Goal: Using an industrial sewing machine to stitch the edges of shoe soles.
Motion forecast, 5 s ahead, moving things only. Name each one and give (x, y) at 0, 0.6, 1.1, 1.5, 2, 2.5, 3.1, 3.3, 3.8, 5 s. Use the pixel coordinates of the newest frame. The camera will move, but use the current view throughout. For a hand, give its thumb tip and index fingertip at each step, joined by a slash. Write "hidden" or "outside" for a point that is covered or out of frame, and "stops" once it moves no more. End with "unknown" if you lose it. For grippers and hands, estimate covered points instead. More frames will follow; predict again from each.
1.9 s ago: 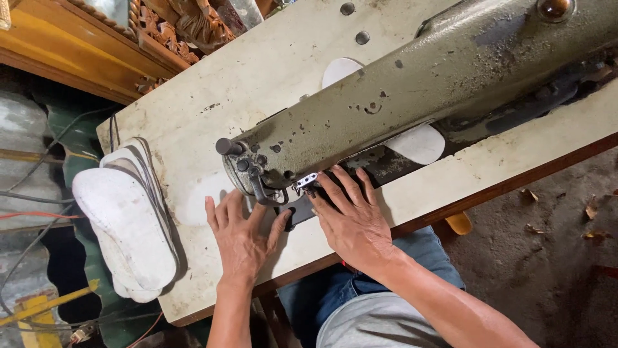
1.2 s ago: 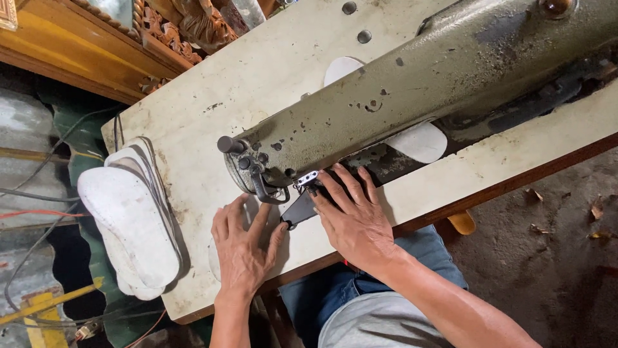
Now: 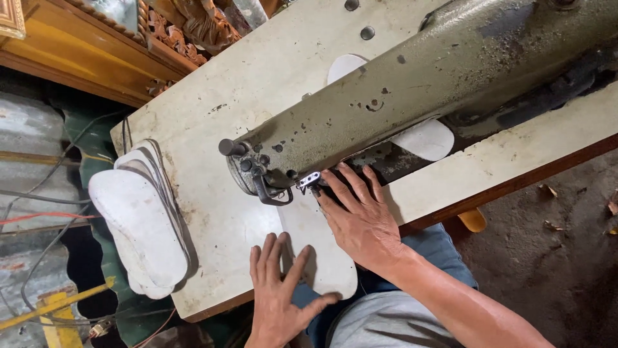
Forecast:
white shoe sole: (317, 242) (314, 234) (311, 226) (310, 221) (306, 210) (303, 204) (298, 194) (296, 189) (288, 173) (279, 156)
left hand: (336, 296)/(307, 245) (334, 292)/(308, 238) (331, 282)/(304, 230) (330, 275)/(304, 224) (326, 268)/(302, 218) (321, 261)/(298, 212) (311, 252)/(291, 205) (303, 249)/(288, 204) (292, 239)/(281, 199) (289, 229)/(279, 191)

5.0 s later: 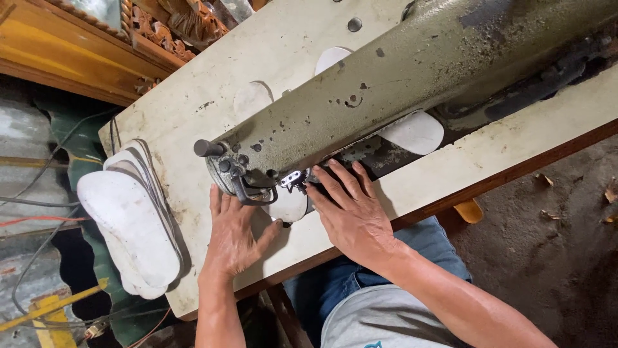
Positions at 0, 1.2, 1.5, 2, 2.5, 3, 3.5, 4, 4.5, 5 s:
white shoe sole: (268, 153) (257, 142) (251, 142) (241, 150) (233, 162) (230, 198) (249, 226) (259, 229) (268, 230) (278, 233)
left hand: (281, 227)/(269, 189) (280, 212)/(260, 174) (281, 209)/(260, 175) (283, 206)/(250, 172) (276, 207)/(241, 179) (277, 210)/(258, 207) (287, 228)/(268, 211) (292, 222)/(266, 206) (286, 243)/(253, 219) (296, 287)/(272, 257)

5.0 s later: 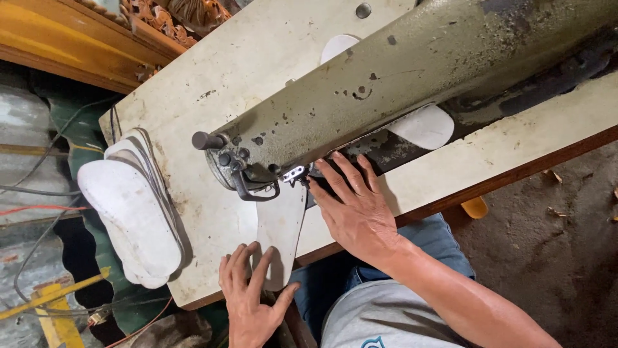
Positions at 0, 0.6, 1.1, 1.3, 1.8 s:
white shoe sole: (279, 226) (283, 223) (287, 219) (289, 217) (292, 212)
left hand: (297, 281)/(273, 251) (288, 289)/(276, 262) (297, 286)/(285, 262) (298, 282)/(287, 261) (307, 275)/(295, 252)

